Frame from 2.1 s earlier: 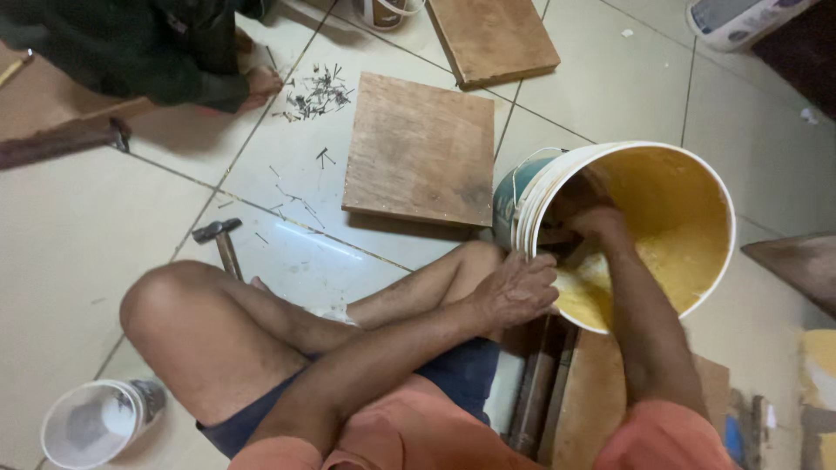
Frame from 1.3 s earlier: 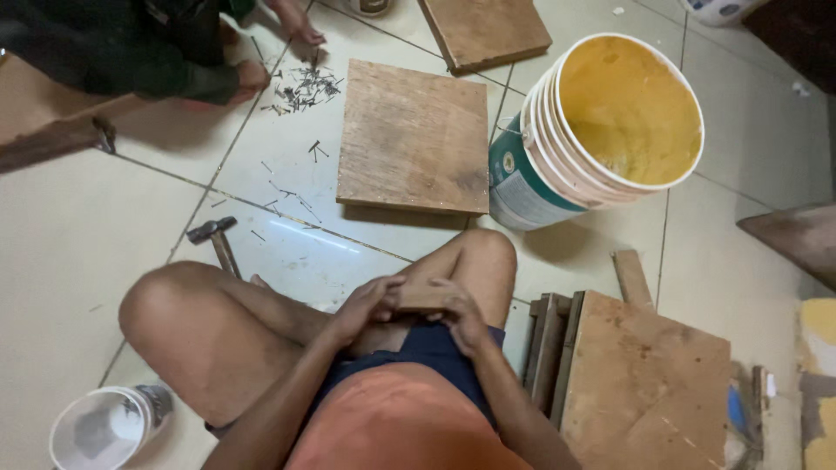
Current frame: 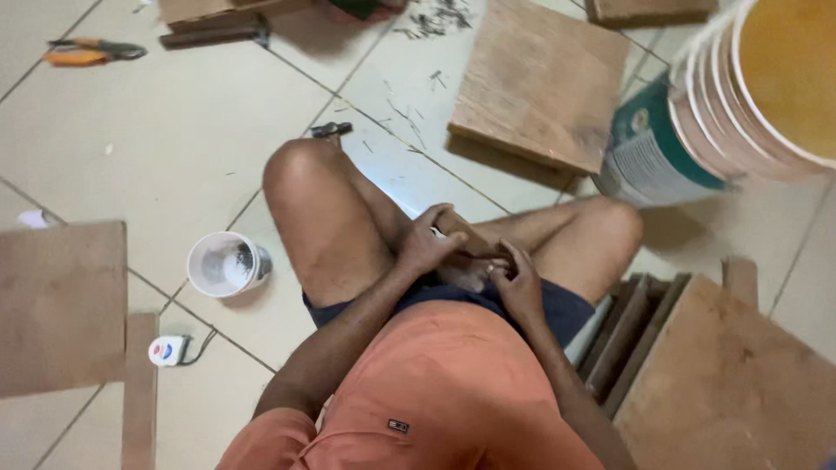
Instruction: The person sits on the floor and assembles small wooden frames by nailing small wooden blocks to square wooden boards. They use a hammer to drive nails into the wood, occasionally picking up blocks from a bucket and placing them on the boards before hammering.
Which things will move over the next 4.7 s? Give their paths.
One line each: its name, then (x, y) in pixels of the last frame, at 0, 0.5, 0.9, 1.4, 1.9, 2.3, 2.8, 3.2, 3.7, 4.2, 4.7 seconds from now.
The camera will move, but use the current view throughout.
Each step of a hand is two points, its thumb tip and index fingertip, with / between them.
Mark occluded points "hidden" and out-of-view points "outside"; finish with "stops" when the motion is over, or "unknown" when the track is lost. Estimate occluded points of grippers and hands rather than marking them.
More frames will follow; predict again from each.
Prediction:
small wooden block: (464, 235) (479, 203) (474, 180) (471, 160) hidden hidden hidden hidden hidden hidden hidden
square wooden board with frame: (539, 85) (539, 85) (539, 92) (539, 95) (540, 93) (537, 102) (535, 105) (542, 98) (542, 93) (542, 92) (540, 84)
left hand: (460, 236)/(447, 206) (489, 208)/(478, 179) (463, 101)/(444, 103) (469, 110)/(456, 118) (469, 129)/(455, 136) (471, 133)/(457, 141) (476, 121)/(463, 115) (473, 115)/(458, 111) (471, 113)/(452, 107) (474, 117)/(459, 125) (480, 110)/(461, 104)
right hand: (491, 266)/(501, 239) (471, 228)/(487, 201) (472, 173)/(467, 176) (466, 148)/(471, 143) (471, 143)/(479, 133) (463, 154)/(465, 142) (502, 132)/(491, 128) (492, 122)/(488, 121) (503, 121)/(490, 123) (492, 122)/(485, 126) (494, 124)/(482, 127)

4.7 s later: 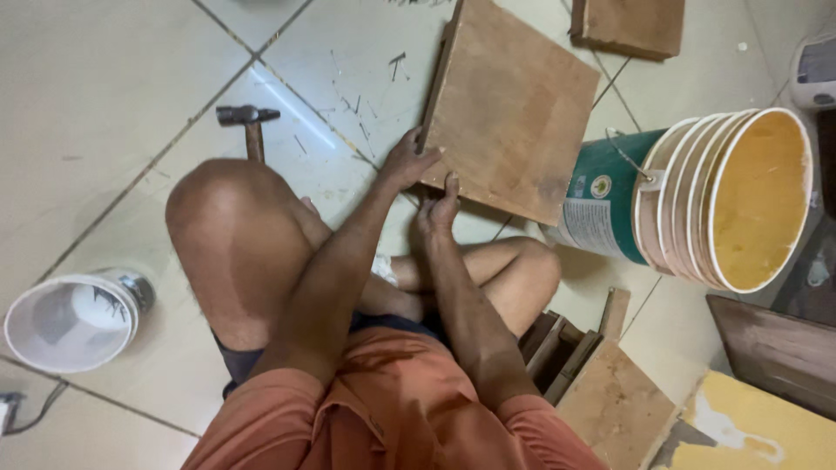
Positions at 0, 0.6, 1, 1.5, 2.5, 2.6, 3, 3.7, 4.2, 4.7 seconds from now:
square wooden board with frame: (509, 111) (519, 110) (526, 114) (533, 114) (522, 108) (525, 106) (521, 118) (522, 122) (541, 131) (550, 155)
left hand: (448, 148)/(423, 121) (446, 142)/(424, 119) (443, 141)/(423, 119) (444, 142)/(429, 130) (441, 144)/(428, 131) (441, 147)/(425, 133) (443, 148)/(419, 134) (447, 145)/(423, 130) (392, 112)/(392, 99) (384, 115)/(383, 113)
right hand: (459, 165)/(442, 156) (451, 165)/(444, 154) (449, 165)/(444, 153) (453, 168)/(451, 152) (450, 173)/(442, 161) (449, 177)/(443, 165) (454, 170)/(446, 159) (452, 147)/(451, 133) (444, 155)/(450, 138) (441, 157)/(441, 144)

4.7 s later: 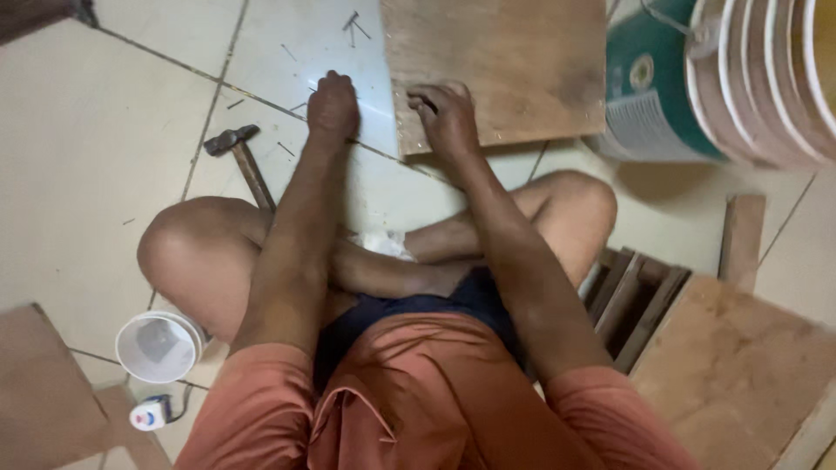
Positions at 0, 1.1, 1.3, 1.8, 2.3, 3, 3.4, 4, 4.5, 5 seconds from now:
square wooden board with frame: (496, 59) (520, 81) stops
wooden-handled hammer: (244, 162) (244, 162) (244, 162) (244, 162) (242, 162) (99, 115) (382, 171) (389, 159) (375, 173) (378, 152)
left hand: (350, 82)/(349, 81) (408, 129)/(404, 124) (411, 128)/(406, 124) (398, 163)/(405, 117) (267, 235)/(266, 210) (128, 196)/(119, 152) (377, 225)/(379, 205) (384, 225)/(384, 191) (375, 224)/(374, 203) (376, 226)/(376, 196)
right hand: (419, 106)/(413, 90) (419, 133)/(411, 110) (418, 132)/(413, 111) (421, 131)/(414, 112) (419, 131)/(413, 113) (419, 128)/(410, 109) (420, 136)/(405, 110) (413, 136)/(410, 118) (433, 127)/(412, 94) (427, 97)/(424, 63)

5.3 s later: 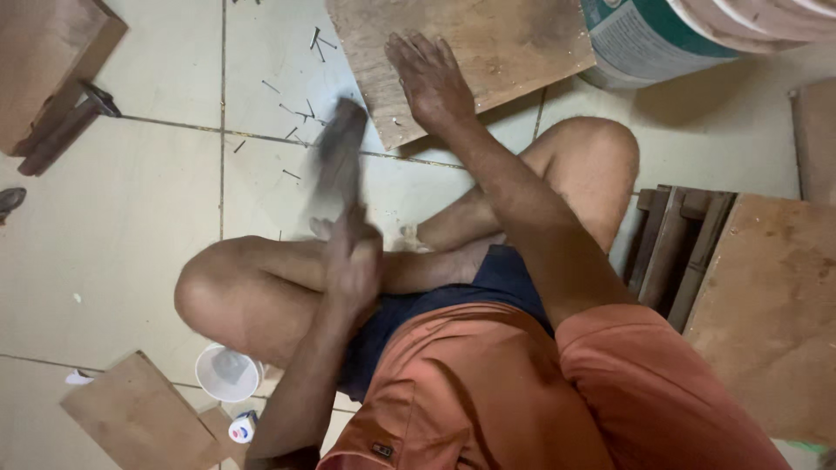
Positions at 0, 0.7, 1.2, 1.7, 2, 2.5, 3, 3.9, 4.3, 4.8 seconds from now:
square wooden board with frame: (457, 39) (457, 39) (457, 39) (457, 39) (457, 39) (457, 39) (344, 27) outside (407, 10) outside
wooden-handled hammer: (340, 163) (364, 151) (376, 146) (345, 149) (360, 134) (324, 126) (296, 142) (318, 158) (313, 163) (318, 139)
left hand: (362, 236)/(355, 200) (374, 213)/(371, 206) (378, 224)/(384, 226) (374, 234)/(372, 222) (379, 212)/(385, 217) (332, 199)/(323, 191) (298, 199)/(297, 189) (303, 214)/(306, 202) (299, 219)/(303, 205) (306, 194)/(301, 178)
right hand: (403, 74)/(389, 44) (406, 76)/(390, 50) (416, 72)/(388, 44) (407, 66)/(394, 43) (407, 75)/(392, 50) (406, 77)/(400, 39) (377, 80)/(370, 2) (518, 53)/outside (469, 29)/outside outside

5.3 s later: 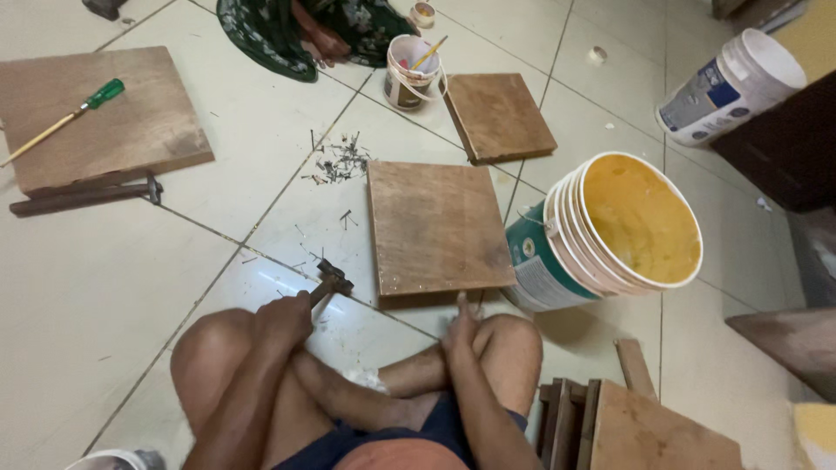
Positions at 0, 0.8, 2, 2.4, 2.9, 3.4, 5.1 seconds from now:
small wooden block: hidden (364, 223) hidden (356, 224) (351, 231) (352, 230) (392, 210)
square wooden board with frame: (438, 228) (436, 234) (445, 243) (442, 244) (455, 262) (446, 259) (437, 247)
wooden-handled hammer: (324, 289) (313, 297) hidden (299, 308) stops
left hand: (300, 318)/(300, 309) (320, 299)/(303, 312) (376, 229)/(372, 195) (396, 254)/(386, 233) (352, 232)/(363, 238) (359, 234)/(349, 219) (383, 288)/(370, 266)
right hand: (468, 284)/(473, 288) (482, 222)/(474, 216) (483, 223)/(473, 219) (476, 228)/(467, 227) (467, 235)/(461, 234) (472, 239)/(463, 233) (497, 221)/(469, 223)

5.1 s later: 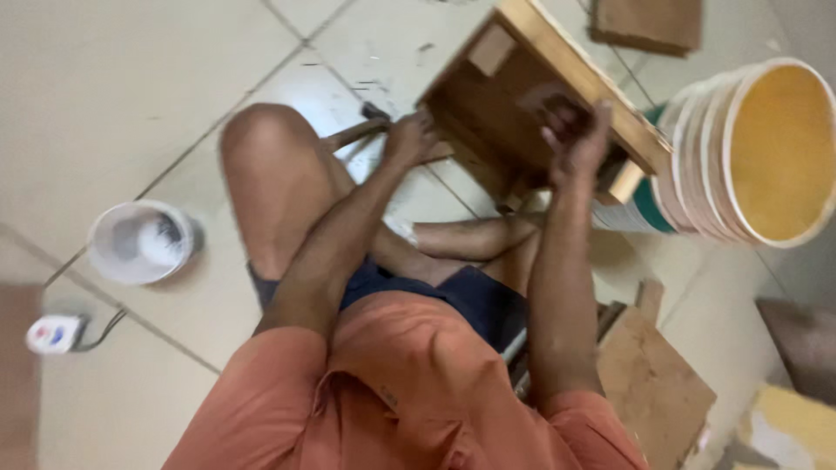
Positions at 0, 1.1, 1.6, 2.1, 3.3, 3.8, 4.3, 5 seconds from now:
small wooden block: (436, 151) hidden hidden hidden hidden hidden (463, 100) outside
left hand: (448, 140)/(441, 111) (472, 85)/(465, 58) (466, 82)/(458, 55) (442, 91)/(447, 62) (465, 96)/(458, 68) (457, 78)/(458, 48) (461, 118)/(449, 96) (488, 27)/outside
right hand: (610, 102)/(571, 97) (599, 103)/(565, 100) (597, 100)/(567, 96) (604, 89)/(574, 82) (608, 93)/(574, 88) (600, 96)/(573, 94) (594, 95)/(572, 90) (570, 110)/(552, 102)

